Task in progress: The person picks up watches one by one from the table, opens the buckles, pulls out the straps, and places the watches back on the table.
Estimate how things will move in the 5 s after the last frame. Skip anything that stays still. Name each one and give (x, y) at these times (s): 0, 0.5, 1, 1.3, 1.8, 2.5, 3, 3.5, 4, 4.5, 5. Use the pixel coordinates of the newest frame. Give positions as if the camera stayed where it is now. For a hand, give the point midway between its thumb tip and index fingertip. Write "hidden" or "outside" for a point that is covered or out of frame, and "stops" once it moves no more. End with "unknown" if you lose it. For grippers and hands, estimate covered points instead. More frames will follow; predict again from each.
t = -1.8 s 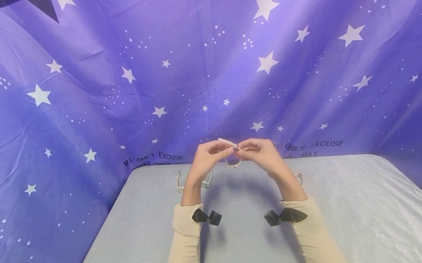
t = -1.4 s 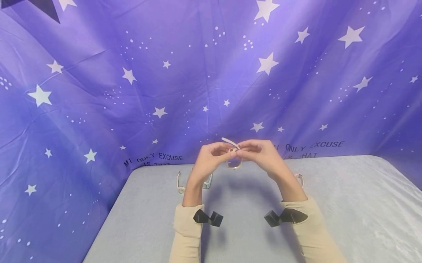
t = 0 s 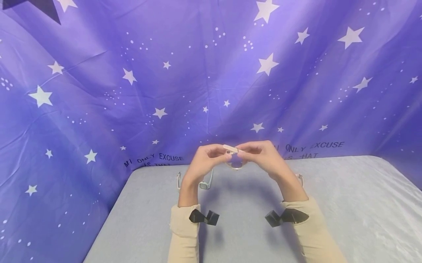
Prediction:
left hand: (234, 155) (236, 151) (234, 152) (233, 152) (231, 152) (230, 151) (229, 151) (225, 150) (224, 150) (224, 149) (224, 143)
right hand: (239, 154) (239, 151) (239, 152) (240, 151) (241, 151) (242, 151) (242, 151) (245, 149) (245, 147) (245, 146) (244, 142)

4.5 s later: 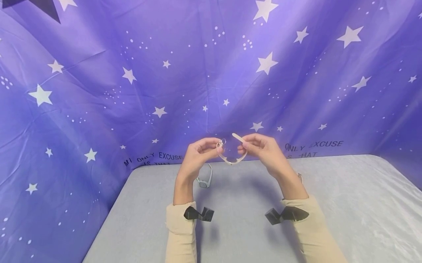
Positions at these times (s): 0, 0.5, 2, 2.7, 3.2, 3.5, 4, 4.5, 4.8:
cream wristwatch: (231, 161) (231, 160) (227, 163) (226, 166) (226, 170) (226, 174) (226, 178) (225, 182) (224, 182)
left hand: (224, 148) (223, 142) (222, 144) (221, 150) (222, 156) (222, 159) (223, 165) (223, 169) (222, 169)
right hand: (244, 145) (243, 141) (240, 141) (237, 146) (237, 153) (236, 156) (235, 161) (233, 165) (233, 165)

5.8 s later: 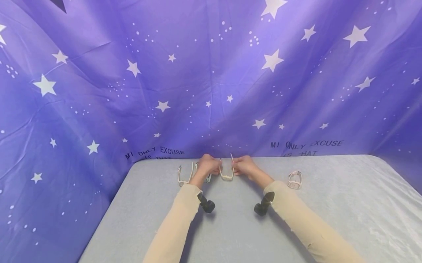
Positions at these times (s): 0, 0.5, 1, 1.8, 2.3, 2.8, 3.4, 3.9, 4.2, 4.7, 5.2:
left hand: (222, 165) (221, 167) (220, 168) (222, 168) (239, 152) (271, 157) (288, 168) (291, 175) (293, 176) (296, 179) (296, 181)
right hand: (235, 165) (234, 168) (234, 169) (236, 166) (249, 149) (286, 148) (303, 164) (304, 175) (303, 177) (304, 180) (304, 181)

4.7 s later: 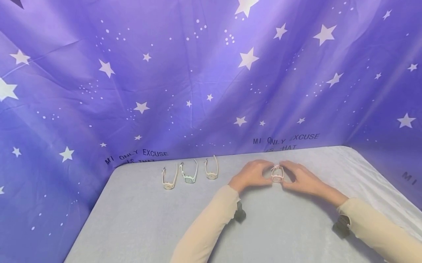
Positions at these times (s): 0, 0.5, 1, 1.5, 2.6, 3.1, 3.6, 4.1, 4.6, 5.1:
pink wristwatch: (277, 174) (277, 175) (277, 175) (276, 176) (254, 155) (236, 144) (231, 144) (231, 147) (229, 147) (227, 148)
left hand: (277, 173) (277, 175) (278, 176) (277, 177) (253, 154) (236, 145) (230, 146) (230, 150) (232, 148) (227, 150)
right hand: (285, 173) (285, 174) (285, 174) (284, 176) (263, 154) (246, 142) (241, 143) (237, 144) (237, 143) (234, 146)

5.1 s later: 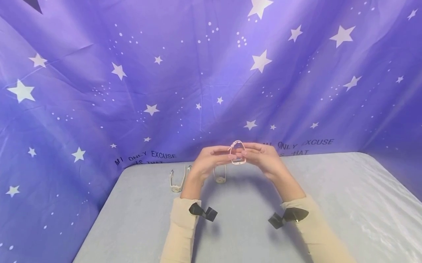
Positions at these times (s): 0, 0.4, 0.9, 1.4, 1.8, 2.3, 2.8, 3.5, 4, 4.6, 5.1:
pink wristwatch: (237, 153) (237, 153) (237, 154) (237, 155) (237, 160) (236, 163) (236, 165) stops
left hand: (237, 154) (235, 154) (235, 154) (235, 154) (238, 158) (240, 161) stops
right hand: (244, 150) (245, 150) (245, 149) (245, 152) (244, 150) (242, 156) (243, 158) stops

